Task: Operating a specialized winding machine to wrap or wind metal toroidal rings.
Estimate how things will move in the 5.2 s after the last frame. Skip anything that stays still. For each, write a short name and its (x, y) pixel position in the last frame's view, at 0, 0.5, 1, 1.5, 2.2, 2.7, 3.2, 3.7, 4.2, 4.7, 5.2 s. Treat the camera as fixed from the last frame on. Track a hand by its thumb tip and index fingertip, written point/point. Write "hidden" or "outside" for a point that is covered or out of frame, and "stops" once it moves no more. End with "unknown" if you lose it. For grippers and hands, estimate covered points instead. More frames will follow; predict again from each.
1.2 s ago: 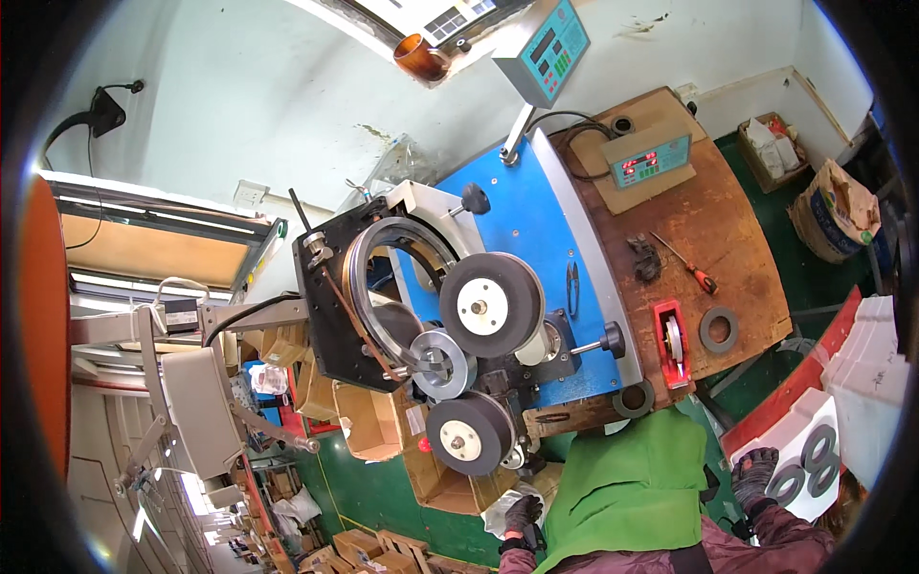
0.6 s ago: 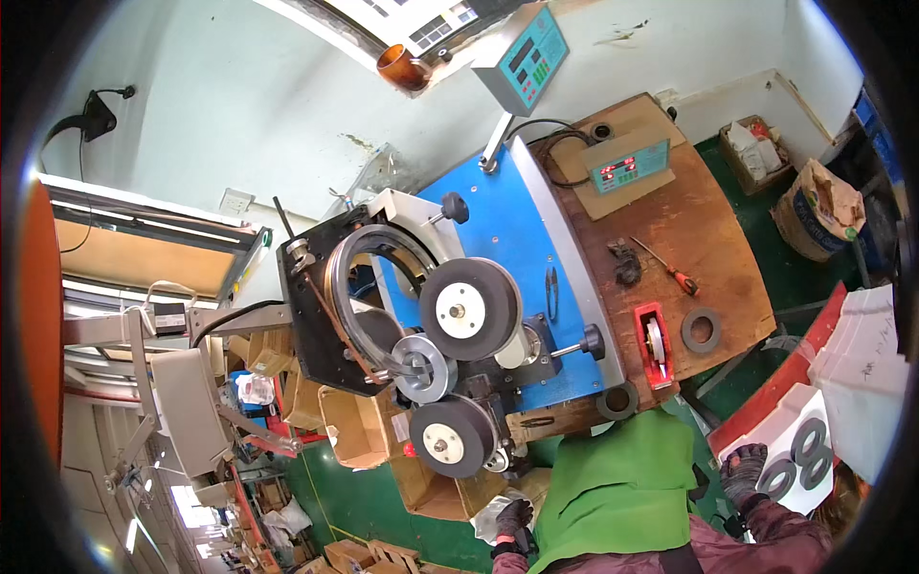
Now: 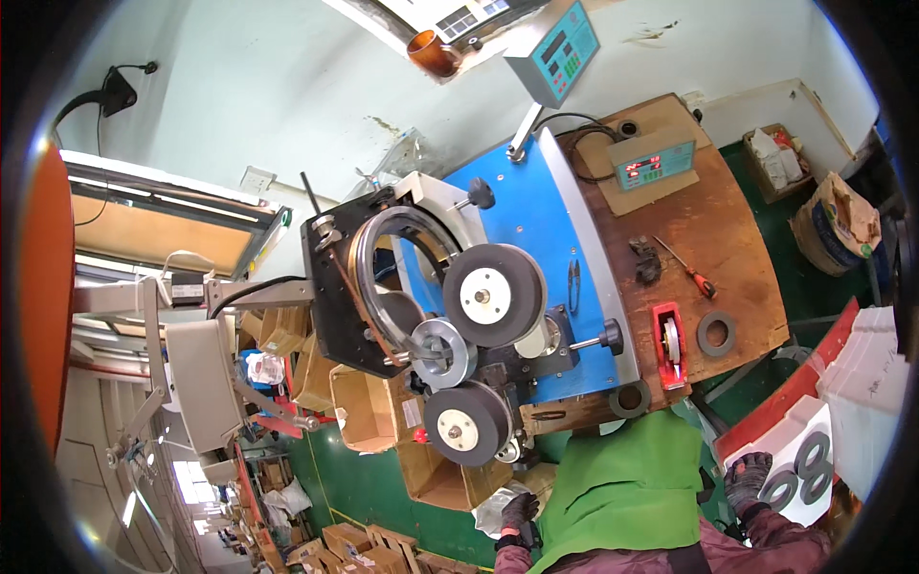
right hand: (730, 476)/(739, 470) (728, 478)/(737, 474) (728, 472)/(737, 470) (728, 472)/(737, 470) (731, 470)/(740, 467) (729, 473)/(738, 470) (730, 472)/(738, 471) (734, 465)/(742, 462) (694, 445)/(706, 435) (621, 463)/(626, 454) (645, 457)/(652, 449)

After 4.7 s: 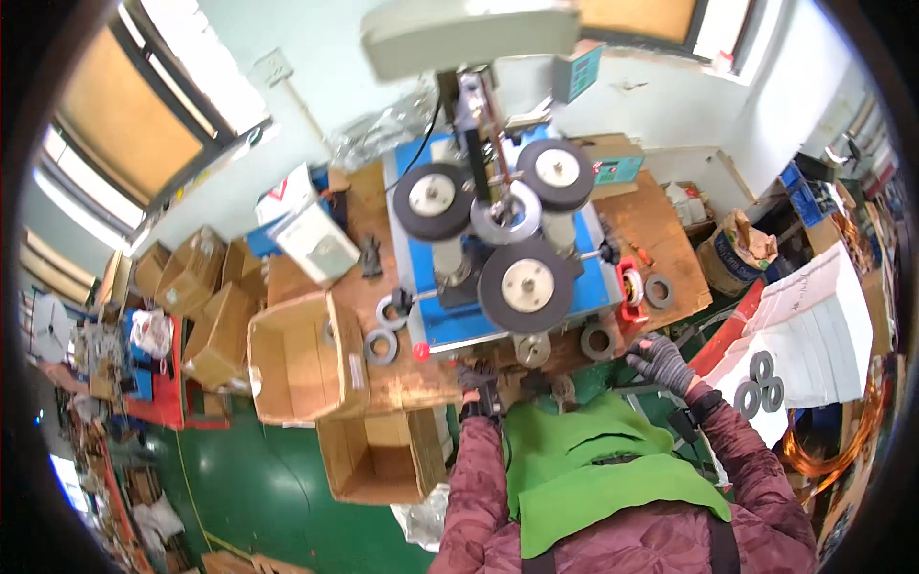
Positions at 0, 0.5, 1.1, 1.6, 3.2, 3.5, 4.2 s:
metal lever with red knob: (451, 346) (451, 346) (451, 346) (451, 346) (493, 396) (532, 412) (532, 412)
black roller with white hub: (526, 287) (526, 287) (526, 287) (526, 287) (482, 324) (544, 312) (544, 312)
left hand: (459, 358)/(473, 354) (452, 355)/(465, 356) (444, 362)/(463, 357) (436, 370)/(453, 364) (479, 443)/(482, 435) (526, 297)/(527, 268) (489, 231)/(494, 225)
right hand: (631, 361)/(632, 354) (640, 366)/(643, 361) (637, 360)/(642, 358) (616, 324)/(619, 321) (528, 212)/(520, 227) (528, 214)/(519, 228) (498, 195)/(499, 187)

